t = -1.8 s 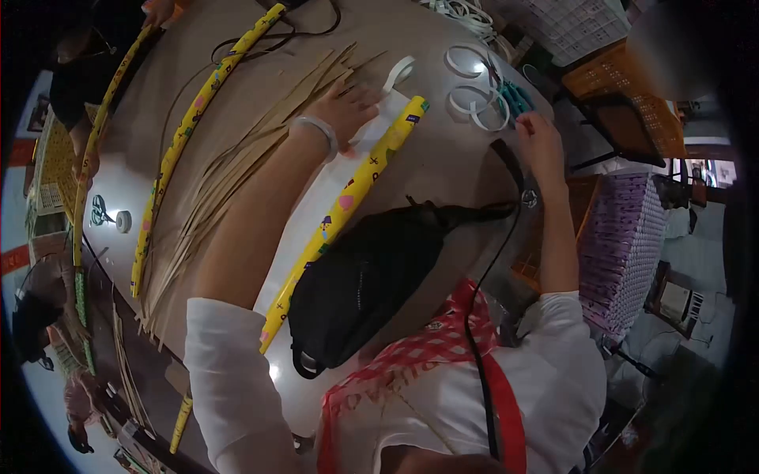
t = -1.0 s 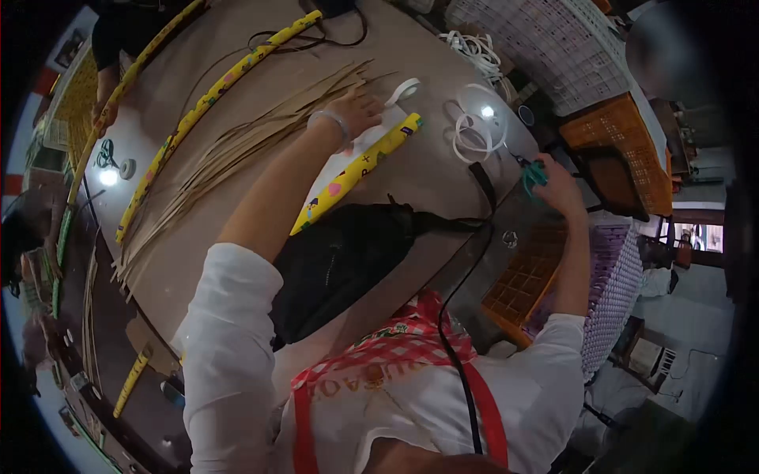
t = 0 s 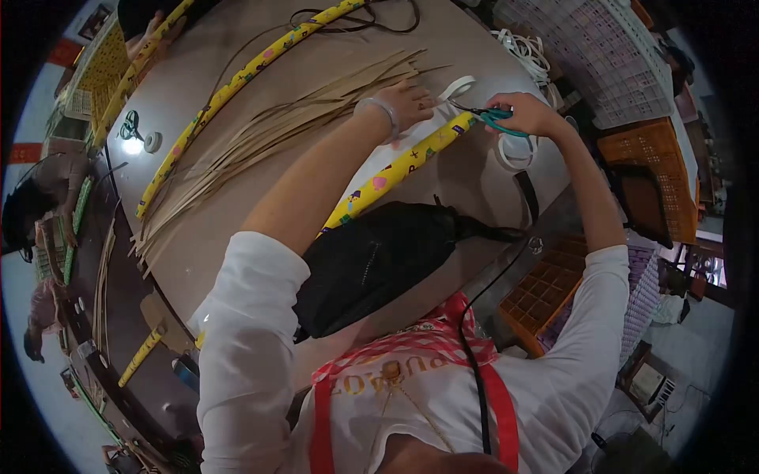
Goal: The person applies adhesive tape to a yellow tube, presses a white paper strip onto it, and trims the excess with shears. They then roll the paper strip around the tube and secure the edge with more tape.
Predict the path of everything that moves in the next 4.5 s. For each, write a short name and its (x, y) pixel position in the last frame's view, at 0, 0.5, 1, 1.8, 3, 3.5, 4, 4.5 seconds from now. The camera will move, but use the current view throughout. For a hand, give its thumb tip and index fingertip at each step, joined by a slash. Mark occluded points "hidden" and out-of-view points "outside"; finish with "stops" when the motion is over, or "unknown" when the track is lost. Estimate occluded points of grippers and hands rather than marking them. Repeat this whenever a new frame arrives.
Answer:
teal-handled shears: (487, 116) (481, 117) (479, 117) (529, 122) hidden hidden hidden (485, 192)
yellow patterned tube with white paper flap: (368, 192) (368, 192) (368, 192) (368, 192) (279, 214) (265, 277) (275, 275) (284, 245)
right hand: (490, 130)/(489, 113) (477, 127)/(479, 110) (478, 128)/(478, 111) (525, 131)/(519, 105) (439, 68)/(427, 42) (404, 170)/(381, 153) (397, 165)/(381, 153) (262, 239)/(265, 235)

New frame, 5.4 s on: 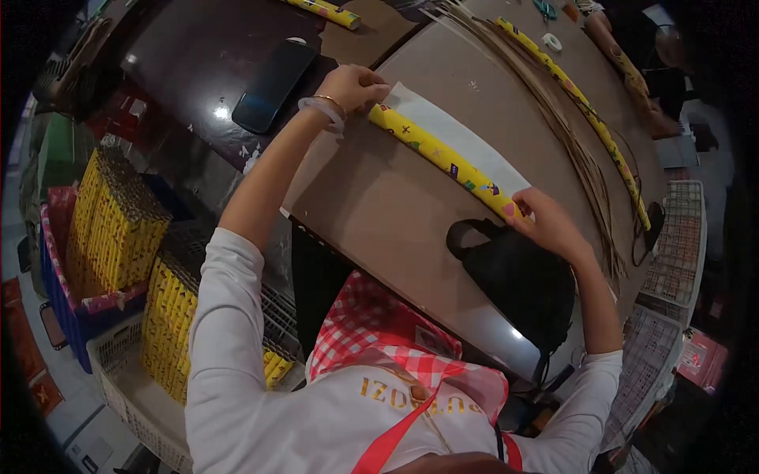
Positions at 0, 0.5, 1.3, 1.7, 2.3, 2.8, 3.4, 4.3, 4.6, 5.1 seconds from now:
teal-handled shears: (594, 350) (594, 350) (594, 350) (594, 350) (594, 350) (594, 350) (594, 350) (594, 350) (594, 350) (616, 378)
yellow patterned tube with white paper flap: (512, 211) (524, 218) (490, 195) (490, 193) (495, 191) (493, 194) (498, 203) (447, 154) (448, 154) (460, 163)
white tape backing strip: hidden hidden hidden hidden (403, 94) (407, 92) (551, 203) (594, 320) (591, 317) (587, 319)
left hand: (386, 89)/(380, 87) (392, 95)/(388, 92) (392, 93)/(393, 93) (391, 93)/(392, 93) (393, 95)/(393, 93) (394, 93)/(393, 93) (392, 93)/(388, 90) (382, 81)/(379, 83) (379, 77)/(378, 76) (385, 91)/(384, 88)
right hand: (509, 215)/(516, 204) (442, 114)/(444, 109) (398, 89)/(406, 90) (396, 88)/(406, 89) (400, 89)/(406, 89) (410, 88)/(417, 91) (579, 241)/(579, 243) (610, 363)/(611, 361) (588, 359)/(594, 355) (616, 390)/(626, 375)

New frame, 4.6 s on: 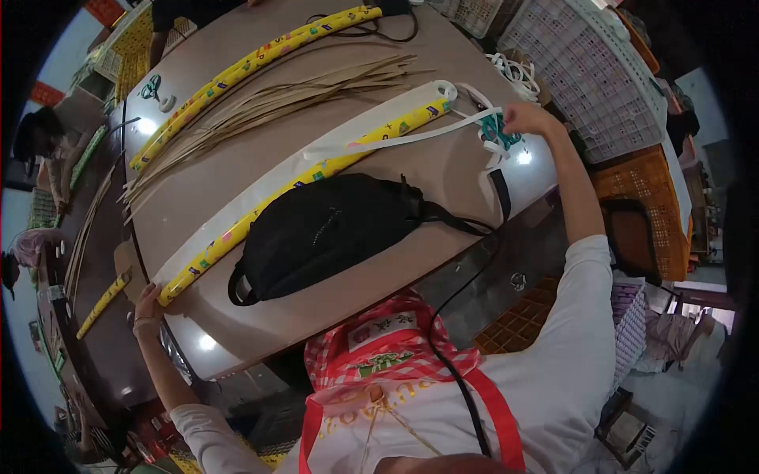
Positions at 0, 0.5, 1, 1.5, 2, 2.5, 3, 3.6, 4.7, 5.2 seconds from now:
teal-handled shears: (496, 128) (538, 106) (223, 306) (177, 309) (173, 315) (171, 315) (168, 317) (171, 311) (168, 324) (376, 134)
yellow patterned tube with white paper flap: (273, 198) (265, 206) (243, 226) (218, 249) (216, 253) (216, 254) (214, 257) (219, 252) (235, 235) (239, 231)
white tape backing strip: (409, 139) (397, 151) stops
left hand: (153, 284)/(154, 281) (162, 281)/(163, 279) (160, 282)/(160, 269) (160, 281)/(165, 269) (160, 282)/(165, 270) (161, 283)/(166, 271) (159, 285)/(164, 272) (161, 284)/(166, 270) (163, 283)/(166, 268) (162, 280)/(157, 267)
right hand: (506, 135)/(508, 122) (563, 108)/(544, 86) (231, 315)/(220, 263) (184, 314)/(182, 292) (180, 320)/(184, 298) (177, 321)/(185, 302) (174, 321)/(181, 304) (176, 316)/(184, 300) (159, 313)/(174, 322) (373, 144)/(379, 106)

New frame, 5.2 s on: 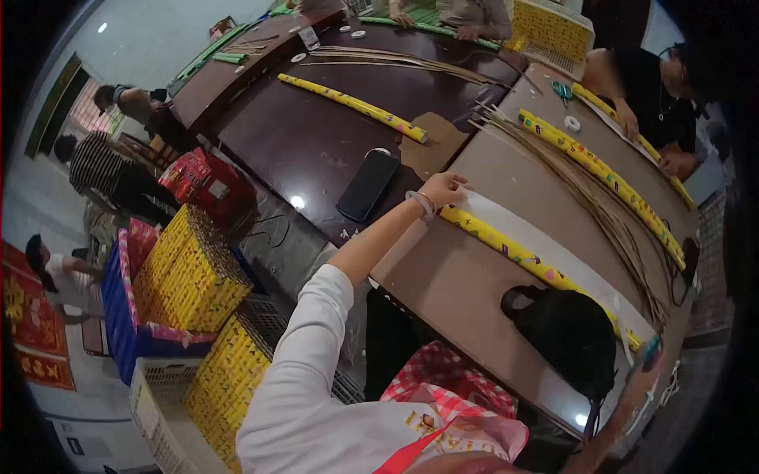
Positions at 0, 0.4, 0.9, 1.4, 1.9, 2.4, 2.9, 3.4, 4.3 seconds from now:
teal-handled shears: (651, 350) hidden hidden hidden (649, 401) stops
yellow patterned tube with white paper flap: (551, 275) (549, 271) (548, 269) (558, 286) (558, 278) (569, 284) (572, 287) (565, 282) (550, 277)
left hand: (465, 197)/(465, 183) (462, 195)/(453, 182) (467, 195)/(452, 182) (465, 195)/(454, 184) (448, 170)/(444, 162) (479, 236)/(489, 222) (481, 241)/(490, 225) (475, 241)/(478, 224) (486, 250)/(490, 228)
right hand: (644, 350)/(660, 339) (664, 384)/(672, 379) (646, 364)/(652, 351) (581, 290)/(580, 280) (579, 295)/(579, 287) (578, 296)/(582, 284) (574, 299)/(579, 288) (576, 299)/(580, 290) (578, 294)/(584, 284)

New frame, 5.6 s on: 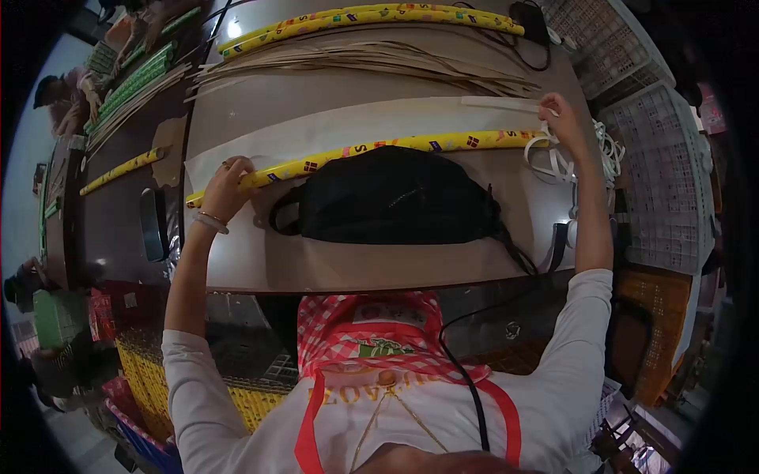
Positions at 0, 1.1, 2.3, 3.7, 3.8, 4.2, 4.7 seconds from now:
teal-handled shears: (586, 188) (586, 188) (586, 188) (503, 215) (504, 217) (512, 220) (555, 200)
white tape backing strip: (546, 148) (565, 159) stops
left hand: (255, 189)/(249, 171) (252, 191)/(248, 171) (419, 236)/(432, 219) (440, 169)/(440, 158) (452, 176)/(449, 165) (460, 188)/(455, 178) (501, 232)/(492, 224)
right hand: (540, 107)/(540, 102) (483, 160)/(485, 139) (590, 190)/(593, 192) (518, 233)/(524, 203) (519, 236)/(525, 206) (523, 241)/(528, 212) (545, 227)/(566, 202)

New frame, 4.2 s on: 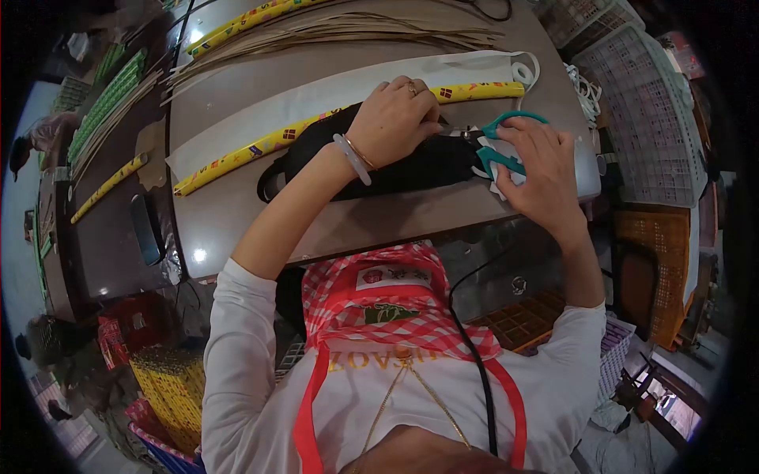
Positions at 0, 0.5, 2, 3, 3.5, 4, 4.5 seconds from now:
teal-handled shears: (490, 140) (525, 116) (595, 234) (435, 96) (427, 102) stops
left hand: (436, 126)/(429, 117) (483, 159)/(472, 153) outside (393, 68)/(394, 61) (388, 72)/(389, 67) stops
right hand: (507, 167)/(506, 135) (526, 151)/(543, 124) (609, 240)/(587, 203) (437, 103)/(439, 80) (425, 102)/(433, 88) stops

